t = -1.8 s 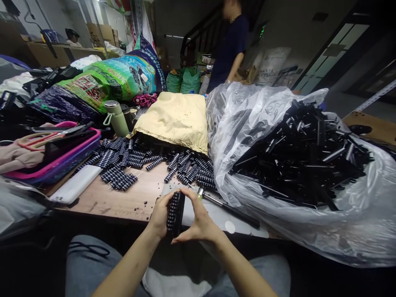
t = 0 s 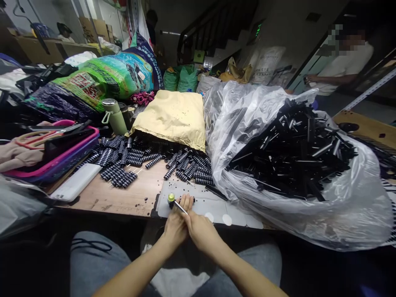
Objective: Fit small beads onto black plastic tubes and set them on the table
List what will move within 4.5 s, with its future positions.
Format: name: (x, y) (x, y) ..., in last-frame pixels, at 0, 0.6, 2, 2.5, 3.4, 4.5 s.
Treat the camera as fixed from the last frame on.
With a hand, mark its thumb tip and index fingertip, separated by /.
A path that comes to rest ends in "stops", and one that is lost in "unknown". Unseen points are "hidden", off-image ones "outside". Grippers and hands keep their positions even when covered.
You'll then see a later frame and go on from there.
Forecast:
small mallet with yellow tip: (191, 216) (218, 211) (223, 214) stops
rod of black beads: hidden hidden (171, 185) (172, 189) (174, 189) (173, 201)
black plastic channel tube: hidden hidden hidden (183, 190) (210, 215) (178, 200)
left hand: (191, 215)/(194, 199) (184, 183)/(193, 178) (176, 181)/(177, 179) (183, 194)/(178, 195) (181, 188)/(181, 186) (178, 181)/(180, 187)
right hand: (187, 213)/(187, 222) (214, 210)/(221, 216) (230, 166)/(230, 169) (175, 209)/(182, 175) (203, 225)/(212, 196) (173, 220)/(178, 181)

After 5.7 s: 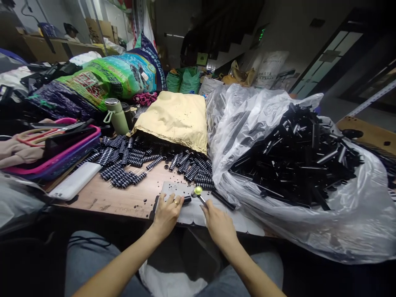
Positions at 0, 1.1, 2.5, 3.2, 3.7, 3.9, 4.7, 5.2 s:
small mallet with yellow tip: (212, 212) (218, 199) (218, 199) (218, 199) (218, 199) (218, 199) (218, 200) (205, 207)
black plastic channel tube: hidden hidden (192, 218) (200, 213) (183, 204) (181, 208) (178, 201) (172, 202)
left hand: (179, 205)/(186, 196) (158, 158)/(163, 156) (182, 227)/(186, 223) (175, 175)/(178, 170) (181, 185)/(186, 187) (183, 188)/(188, 190) (175, 206)/(186, 199) (188, 214)/(191, 198)
right hand: (203, 204)/(205, 210) (225, 184)/(224, 181) (207, 214)/(181, 217) (190, 224)/(201, 196) (176, 232)/(185, 183) (175, 235)/(182, 185) (210, 195)/(212, 197) (196, 203)/(194, 211)

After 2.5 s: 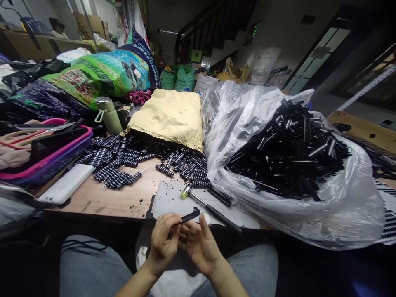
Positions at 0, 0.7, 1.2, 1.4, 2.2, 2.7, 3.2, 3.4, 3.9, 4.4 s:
small mallet with yellow tip: (209, 208) (209, 208) (209, 208) (209, 208) (214, 198) (200, 206) (204, 200) (206, 202) (211, 207) (211, 207)
black plastic channel tube: (187, 217) (196, 212) (178, 204) (176, 208) (174, 201) (168, 202) hidden hidden hidden hidden
rod of black beads: hidden hidden (168, 166) (168, 166) (168, 166) (168, 166) (168, 166) (168, 166) (167, 167) (159, 189)
left hand: (177, 227)/(181, 222) (171, 175)/(173, 169) (175, 185)/(181, 186) (178, 188)/(183, 190) (171, 206)/(181, 199) (184, 213)/(187, 197) (183, 216)/(191, 204) (174, 187)/(169, 177) (165, 172)/(165, 170) (165, 188)/(167, 190)
right hand: (202, 212)/(177, 217) (186, 223)/(197, 195) (171, 232)/(180, 182) (170, 235)/(176, 184) (206, 193)/(207, 195) (191, 202)/(189, 210) (201, 198)/(204, 205) (200, 190)/(202, 183) (212, 148)/(216, 134) (247, 140)/(252, 142)

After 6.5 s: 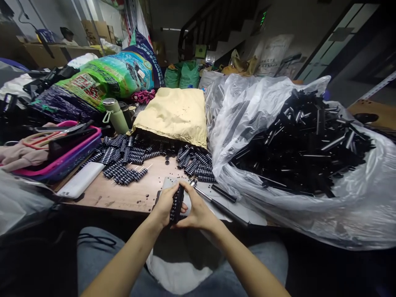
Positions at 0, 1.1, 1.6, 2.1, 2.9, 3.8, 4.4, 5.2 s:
small mallet with yellow tip: (215, 203) (208, 203) (202, 199) (211, 202) (214, 206) stops
black plastic channel tube: (179, 205) (179, 198) (174, 191) hidden hidden hidden hidden hidden
rod of black beads: hidden hidden hidden hidden hidden (156, 191) (165, 195) (149, 184)
left hand: (179, 184)/(184, 190) (184, 204)/(186, 193) (172, 196)/(178, 187) (157, 154)/(157, 155) (190, 179)/(191, 171) (160, 187)/(160, 185) (170, 192)/(173, 187) (152, 179)/(157, 179)
right hand: (174, 231)/(180, 183) (203, 202)/(206, 213) (197, 198)/(201, 207) (204, 198)/(210, 203) (237, 165)/(238, 165) (167, 195)/(162, 188) (174, 187)/(174, 184) (167, 163)/(163, 163)

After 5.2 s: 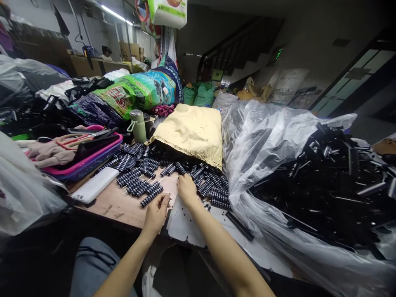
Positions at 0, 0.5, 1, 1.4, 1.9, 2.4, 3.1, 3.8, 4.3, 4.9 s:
small mallet with yellow tip: (230, 240) (230, 240) (230, 240) (230, 240) (230, 240) (230, 240) (230, 240) (237, 251) (207, 248) (235, 237)
black plastic channel tube: (239, 225) (239, 225) (239, 225) (238, 221) (210, 219) (197, 233) (193, 224) (195, 224) (193, 224) (181, 243)
rod of black beads: (163, 202) (169, 207) (181, 216) (188, 221) (197, 227) (189, 231) (188, 224) hidden hidden (182, 237)
left hand: (168, 197)/(171, 197) (174, 206)/(175, 198) (190, 217)/(192, 206) unknown
right hand: (181, 180)/(177, 180) (177, 202)/(174, 198) (195, 217)/(188, 210) (237, 224)/(230, 218) (210, 213)/(200, 213) (187, 261)/(197, 208) (186, 243)/(193, 208) (237, 251)/(237, 263) (204, 243)/(206, 255) (231, 236)/(234, 245)

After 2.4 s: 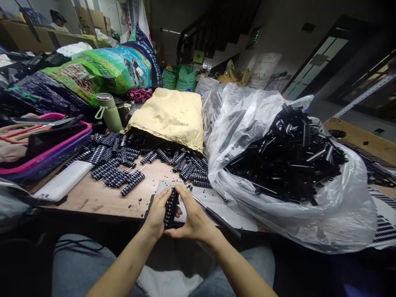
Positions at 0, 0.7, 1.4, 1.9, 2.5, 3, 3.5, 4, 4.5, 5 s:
small mallet with yellow tip: (210, 213) (210, 213) (213, 218) (188, 220) (213, 207) stops
black plastic channel tube: (175, 209) (173, 202) (177, 202) (175, 203) (163, 221) hidden hidden hidden hidden hidden
rod of black beads: (170, 209) (170, 203) hidden hidden (165, 216) hidden hidden hidden hidden hidden
rod of black beads: hidden hidden hidden hidden hidden hidden (151, 156) (137, 197) (140, 191) (137, 188)
left hand: (174, 190)/(177, 189) (175, 204)/(176, 192) (173, 207)/(182, 200) (182, 212)/(188, 200) (155, 226)/(154, 222) (142, 162)/(142, 158) (152, 159)/(155, 152) (143, 181)/(144, 183) (147, 187)/(148, 179) (142, 185)/(144, 178)
right hand: (168, 234)/(175, 187) (169, 220)/(174, 189) (213, 218)/(213, 228) (185, 217)/(187, 226) (210, 207)/(213, 214) (205, 207)/(210, 209) (203, 201)/(206, 199) (160, 161)/(157, 163) (151, 183)/(153, 180) (145, 169)/(142, 168)

